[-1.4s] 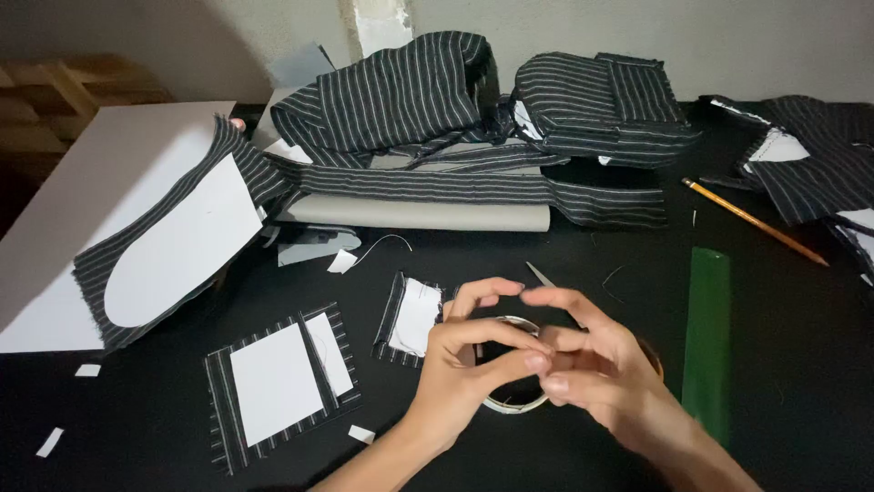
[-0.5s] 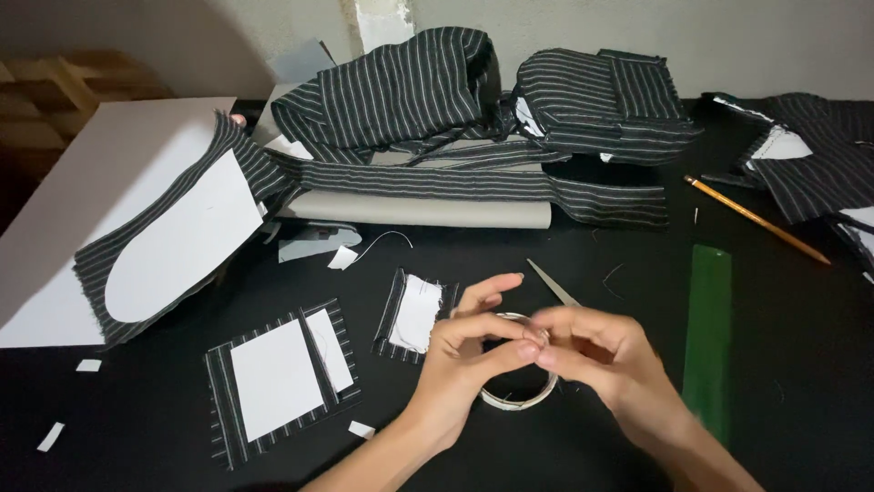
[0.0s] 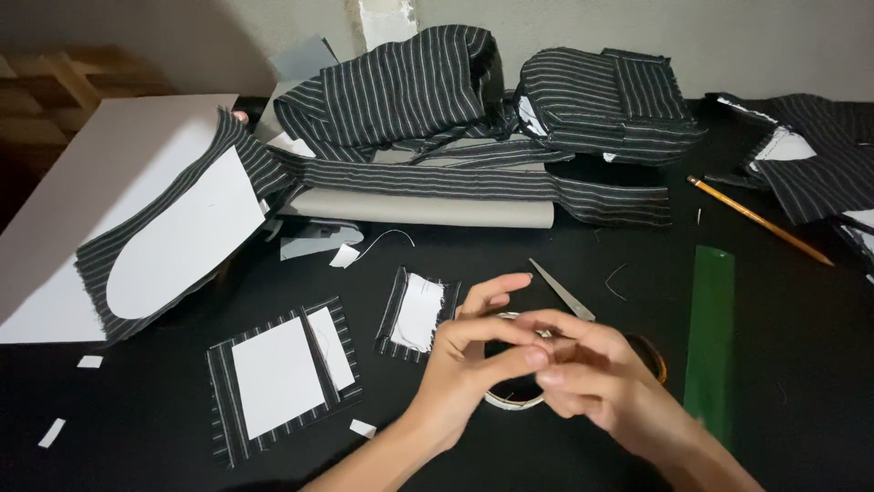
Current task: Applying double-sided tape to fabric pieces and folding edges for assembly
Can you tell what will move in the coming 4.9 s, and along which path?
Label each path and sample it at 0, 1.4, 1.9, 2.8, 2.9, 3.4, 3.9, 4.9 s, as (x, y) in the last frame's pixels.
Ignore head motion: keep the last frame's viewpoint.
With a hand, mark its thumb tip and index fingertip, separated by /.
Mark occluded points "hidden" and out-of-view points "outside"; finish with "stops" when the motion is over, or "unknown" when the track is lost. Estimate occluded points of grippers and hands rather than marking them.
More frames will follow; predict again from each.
spool of black thread: hidden (511, 353) (511, 353) (511, 353) (511, 353) (511, 353) (511, 353) (485, 347)
left hand: (541, 352)/(540, 342) (464, 295)/(488, 237) (504, 322)/(499, 325) (479, 286)/(477, 311) (478, 290)/(488, 317) (480, 301)/(473, 330) (486, 307)/(490, 325) (404, 233)/(416, 194)
right hand: (536, 374)/(506, 332) (544, 332)/(539, 317) (534, 346)/(527, 327) (538, 334)/(528, 358) (529, 345)/(517, 324) (509, 374)/(513, 375) (510, 385)/(490, 365) (632, 287)/(604, 305)

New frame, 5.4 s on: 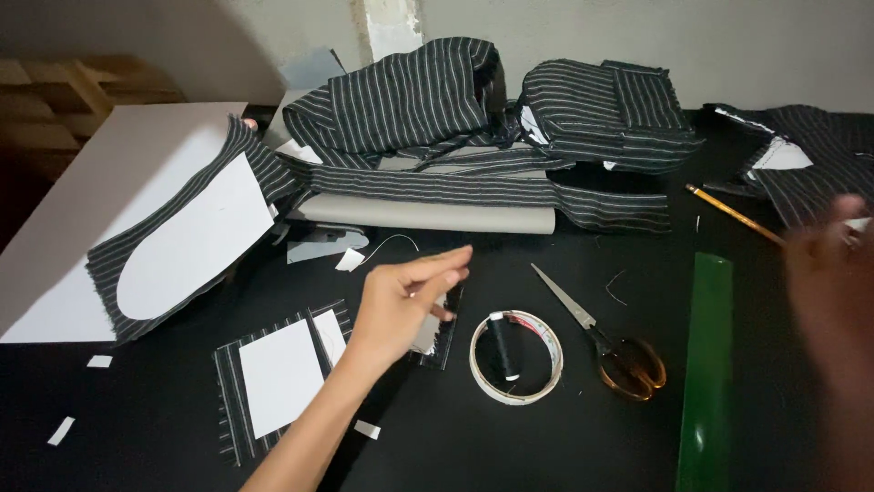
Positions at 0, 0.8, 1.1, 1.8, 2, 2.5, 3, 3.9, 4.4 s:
left hand: (457, 276)/(467, 251) (524, 355)/(534, 319) (539, 389)/(542, 339) (522, 355)/(528, 357) (512, 346)/(520, 344) (499, 333)/(504, 336) (557, 411)/(549, 377) (539, 369)/(538, 352) (547, 381)/(538, 390)
right hand: (821, 251)/(814, 237) (540, 392)/(527, 355) (531, 393)/(511, 348) (558, 348)/(564, 277) (582, 319)/(583, 328) (546, 457)/(558, 447) (547, 364)/(545, 371) (574, 334)/(568, 340) (571, 327)/(579, 314)

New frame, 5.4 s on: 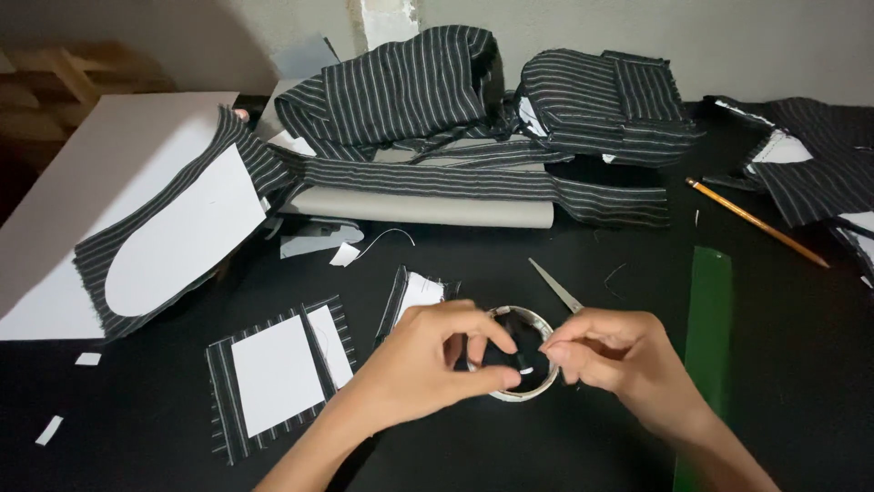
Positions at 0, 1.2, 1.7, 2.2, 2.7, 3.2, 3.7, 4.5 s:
sewing needle with black thread: (541, 350) hidden hidden (518, 358) (521, 363) (542, 334) (583, 137) (619, 235)
left hand: (518, 378)/(515, 358) (516, 361)/(517, 359) (521, 376)/(519, 346) (508, 352)/(512, 353) (511, 388)/(513, 391) (511, 349)/(523, 348) (589, 178)/(612, 162) (625, 226)/(634, 231)
right hand: (550, 351)/(541, 355) (586, 320)/(512, 319) (578, 317)/(508, 320) (523, 366)/(520, 370) (525, 364)/(523, 373) (555, 339)/(552, 348) (639, 154)/(629, 165) (600, 231)/(568, 221)

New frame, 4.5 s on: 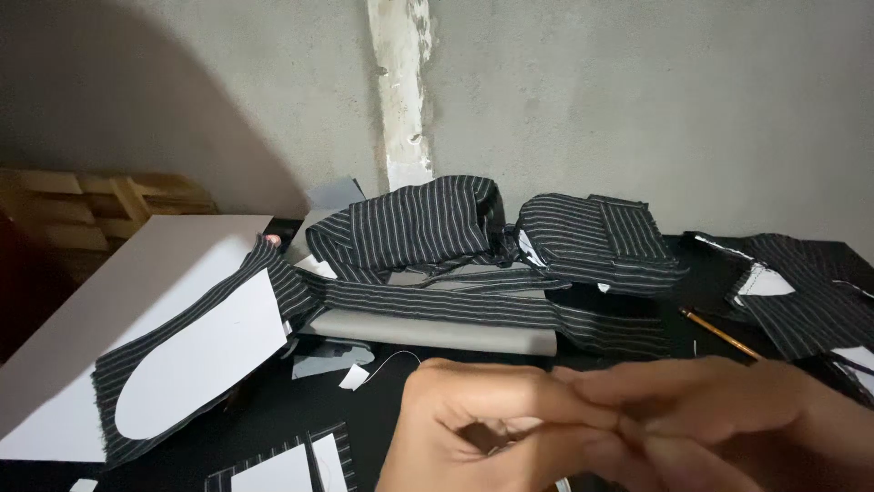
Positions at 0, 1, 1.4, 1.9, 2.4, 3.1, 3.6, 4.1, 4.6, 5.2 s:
left hand: (624, 438)/(632, 443) (616, 433)/(622, 463) (631, 427)/(637, 464) (639, 453)/(634, 477) (638, 453)/(635, 474) (639, 464)/(634, 484) (636, 469)/(647, 488) outside outside (635, 491)/outside
right hand: (605, 398)/(576, 386) (594, 396)/(631, 436) (580, 384)/(623, 412) (643, 442)/(646, 468) (657, 457)/(602, 404) (619, 431)/(586, 401) (621, 452)/(585, 419) (642, 435)/(599, 403) (648, 428)/(598, 394) (640, 427)/(589, 406)

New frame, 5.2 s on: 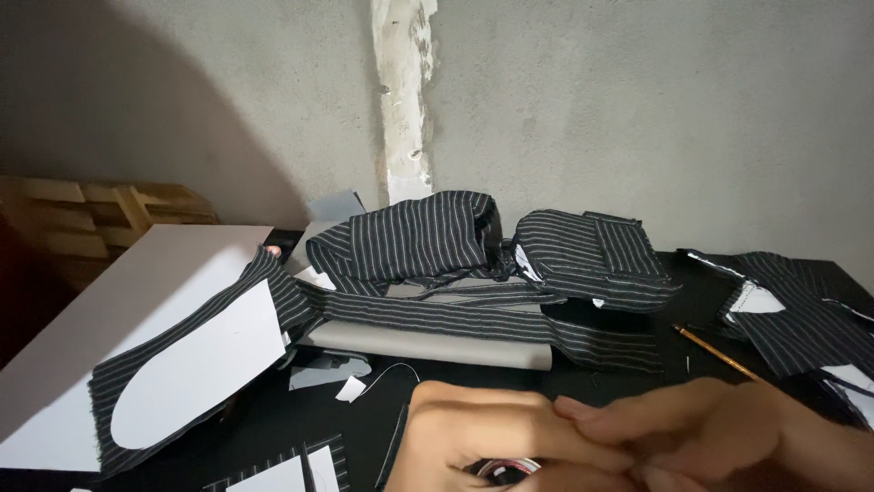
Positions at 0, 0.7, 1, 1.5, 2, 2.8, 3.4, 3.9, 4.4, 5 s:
sewing needle with black thread: hidden hidden hidden (613, 419) (597, 412) hidden hidden (462, 299) (483, 309) (510, 321)
left hand: (620, 491)/outside (609, 484)/(630, 488) (617, 461)/outside (555, 468)/(607, 443) (579, 405)/(597, 405) (456, 269)/(461, 268) (493, 292)/(491, 288) (455, 284)/(464, 295) (394, 253)/(400, 261) (502, 308)/(506, 313)

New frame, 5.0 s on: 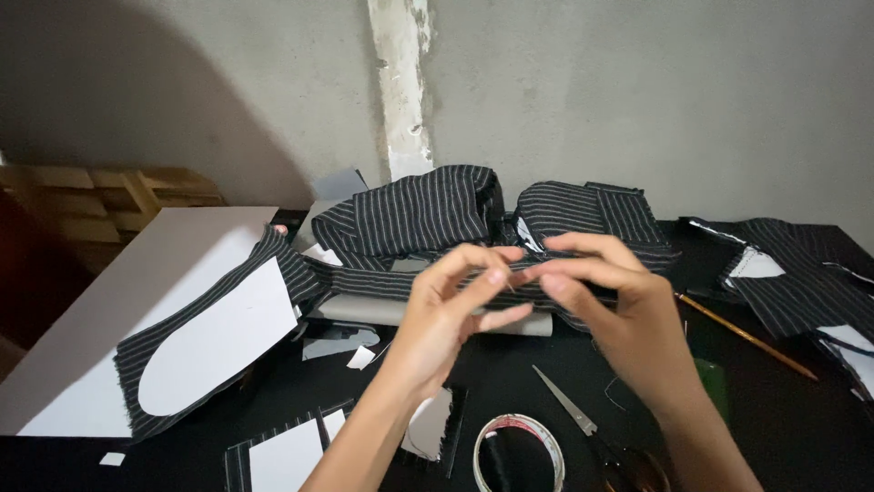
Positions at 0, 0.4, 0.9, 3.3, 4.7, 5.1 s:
sewing needle with black thread: (509, 284) (529, 290) (624, 214) hidden hidden hidden
left hand: (502, 272)/(505, 277) (524, 282)/(535, 289) (533, 327)/(539, 321) (397, 265)/(396, 279) (524, 320)/(526, 320) (541, 334)/(546, 340)
right hand: (552, 281)/(537, 271) (537, 297)/(522, 299) (616, 246)/(595, 251) unknown

